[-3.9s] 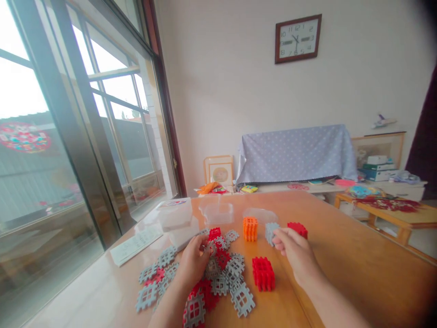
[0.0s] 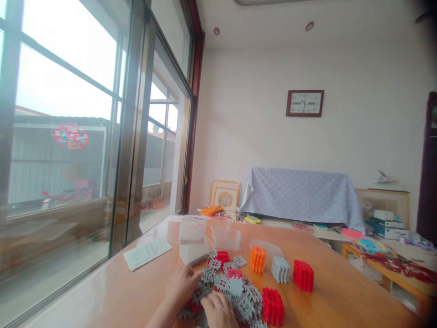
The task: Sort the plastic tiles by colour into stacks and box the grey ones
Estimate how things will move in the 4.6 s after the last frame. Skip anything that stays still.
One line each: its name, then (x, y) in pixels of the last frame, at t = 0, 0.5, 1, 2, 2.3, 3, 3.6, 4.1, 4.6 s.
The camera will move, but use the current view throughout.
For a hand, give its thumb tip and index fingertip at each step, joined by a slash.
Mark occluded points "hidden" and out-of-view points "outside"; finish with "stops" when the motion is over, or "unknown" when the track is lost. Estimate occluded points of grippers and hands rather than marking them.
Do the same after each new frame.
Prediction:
pile of loose grey and red tiles: hidden (227, 293) (227, 301) (224, 299) (225, 301) (225, 302) (228, 304) (232, 303) (227, 304)

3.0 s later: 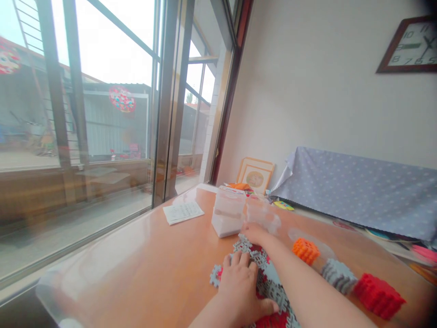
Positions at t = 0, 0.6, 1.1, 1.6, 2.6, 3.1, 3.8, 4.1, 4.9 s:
pile of loose grey and red tiles: (259, 282) (266, 290) (268, 287) (268, 291) (274, 308) (278, 309) (272, 301) (271, 301) (270, 306)
left hand: (282, 310)/(261, 278) (274, 299)/(250, 241) (280, 311)/(263, 258) (281, 310)/(263, 268) (271, 302)/(249, 238) (279, 302)/(255, 264) (253, 269)/(249, 261) (245, 255)/(246, 256) (245, 256)/(247, 247)
right hand: (241, 230)/(242, 227) (250, 232)/(253, 234) (259, 234)/(261, 230) unknown

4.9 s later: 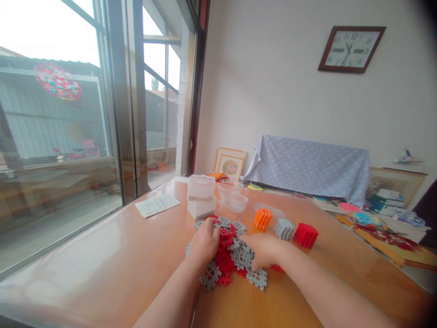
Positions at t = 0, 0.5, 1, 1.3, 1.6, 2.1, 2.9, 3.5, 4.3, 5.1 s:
pile of loose grey and red tiles: (227, 253) (232, 252) (250, 260) (285, 260) stops
red plastic tile: hidden hidden hidden hidden hidden hidden hidden hidden (232, 211) (279, 232)
left hand: (215, 229)/(217, 223) (219, 231)/(219, 225) (219, 227)/(219, 220) (241, 229)/(240, 221) (278, 243)/(277, 246) (272, 235)/(265, 243) (278, 237)/(283, 245) (240, 224)/(238, 221) (230, 214)/(225, 206) (278, 232)/(271, 225)
right hand: (257, 272)/(241, 244) (243, 261)/(237, 253) (254, 261)/(250, 268) (306, 254)/(292, 250) (321, 260)/(306, 257) (305, 245)/(293, 245) unknown

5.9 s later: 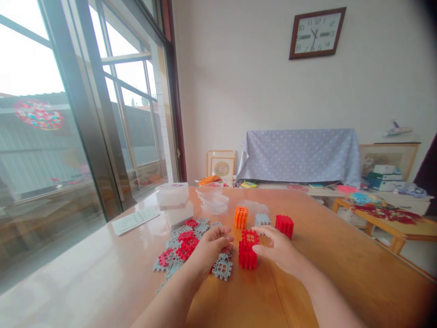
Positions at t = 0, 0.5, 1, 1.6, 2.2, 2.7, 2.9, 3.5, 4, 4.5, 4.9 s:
red plastic tile: hidden hidden hidden hidden hidden (187, 227) (195, 222) (247, 237) (247, 237) (243, 236) (241, 242)
left hand: (234, 240)/(231, 233) (234, 251)/(233, 242) (235, 252)/(235, 243) (194, 231)/(195, 228) (186, 236)/(188, 235) (185, 232)/(186, 233) (197, 225)/(197, 223) (241, 251)/(239, 225) (241, 242)/(238, 241) (234, 235)/(236, 235) (232, 237)/(233, 239)
right hand: (255, 247)/(251, 230) (253, 256)/(249, 237) (255, 255)/(252, 238) (251, 242)/(250, 234) (254, 239)/(253, 235) (256, 237)/(253, 235) (258, 236)/(255, 230) (257, 235)/(257, 220) (257, 237)/(255, 230) (255, 238)/(254, 238) (250, 252)/(247, 230)

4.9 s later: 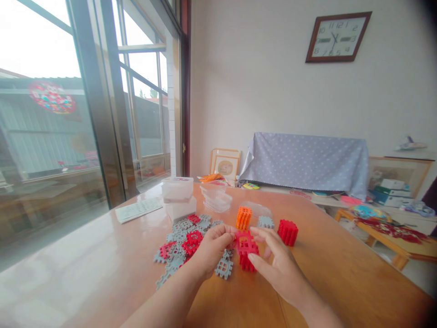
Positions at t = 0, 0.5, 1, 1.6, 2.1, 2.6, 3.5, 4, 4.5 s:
red plastic tile: hidden hidden hidden hidden hidden hidden (195, 237) (197, 239) (204, 226)
left hand: (237, 237)/(238, 239) (240, 239)/(238, 242) (241, 235)/(238, 241) (237, 241)/(236, 236) (239, 247)/(238, 239) (244, 258)/(243, 246) (236, 255)/(240, 245) (195, 240)/(195, 230) (203, 228)/(203, 222)
right hand: (254, 254)/(253, 231) (252, 260)/(249, 239) (252, 260)/(252, 236) (259, 253)/(255, 237) (257, 254)/(253, 237) (263, 258)/(261, 247) (262, 248)/(264, 251) (257, 246)/(259, 252) (261, 241)/(261, 249)

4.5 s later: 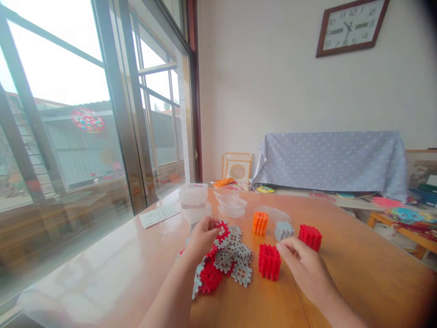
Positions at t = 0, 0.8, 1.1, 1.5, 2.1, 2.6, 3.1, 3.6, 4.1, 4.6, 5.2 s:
red plastic tile: (221, 231) (265, 246) (264, 242) (267, 243) (269, 245) (270, 248) (270, 248) (270, 248) (270, 248) (270, 248) hidden
red plastic tile: hidden hidden hidden hidden hidden hidden hidden hidden hidden (256, 236) (269, 240)
left hand: (220, 233)/(219, 226) (259, 246)/(254, 252) (259, 247)/(253, 248) (262, 248)/(257, 251) (254, 240)/(252, 244) (252, 240)/(249, 242) (215, 222)/(215, 219) unknown
right hand: (280, 247)/(281, 255) (275, 249)/(272, 246) (272, 257)/(273, 237) (274, 256)/(273, 236) (277, 256)/(275, 243) (277, 257)/(275, 242) (281, 246)/(281, 251) (280, 246)/(279, 253) (286, 243)/(283, 250) (291, 244)/(283, 246) (282, 254)/(279, 230)

